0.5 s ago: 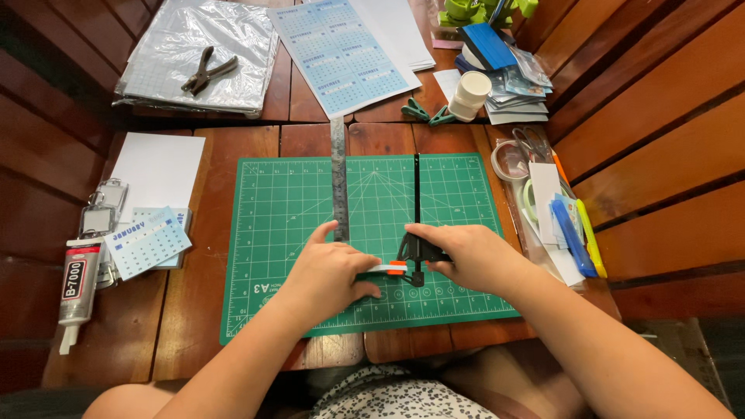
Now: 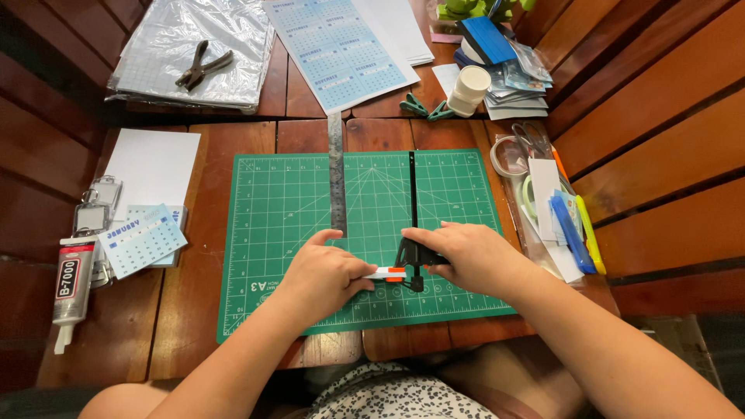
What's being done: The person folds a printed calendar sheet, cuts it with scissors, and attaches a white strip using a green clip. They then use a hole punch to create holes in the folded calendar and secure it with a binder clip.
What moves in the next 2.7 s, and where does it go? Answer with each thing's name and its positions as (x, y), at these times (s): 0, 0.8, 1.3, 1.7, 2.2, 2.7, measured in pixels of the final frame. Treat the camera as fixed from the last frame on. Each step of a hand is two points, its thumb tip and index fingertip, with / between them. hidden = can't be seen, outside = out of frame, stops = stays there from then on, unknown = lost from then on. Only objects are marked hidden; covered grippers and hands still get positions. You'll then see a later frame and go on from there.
left hand: (372, 287)/(366, 276) (364, 286)/(362, 279) (375, 286)/(367, 283) (375, 284)/(365, 287) (376, 285)/(366, 289) (343, 329)/(327, 224)

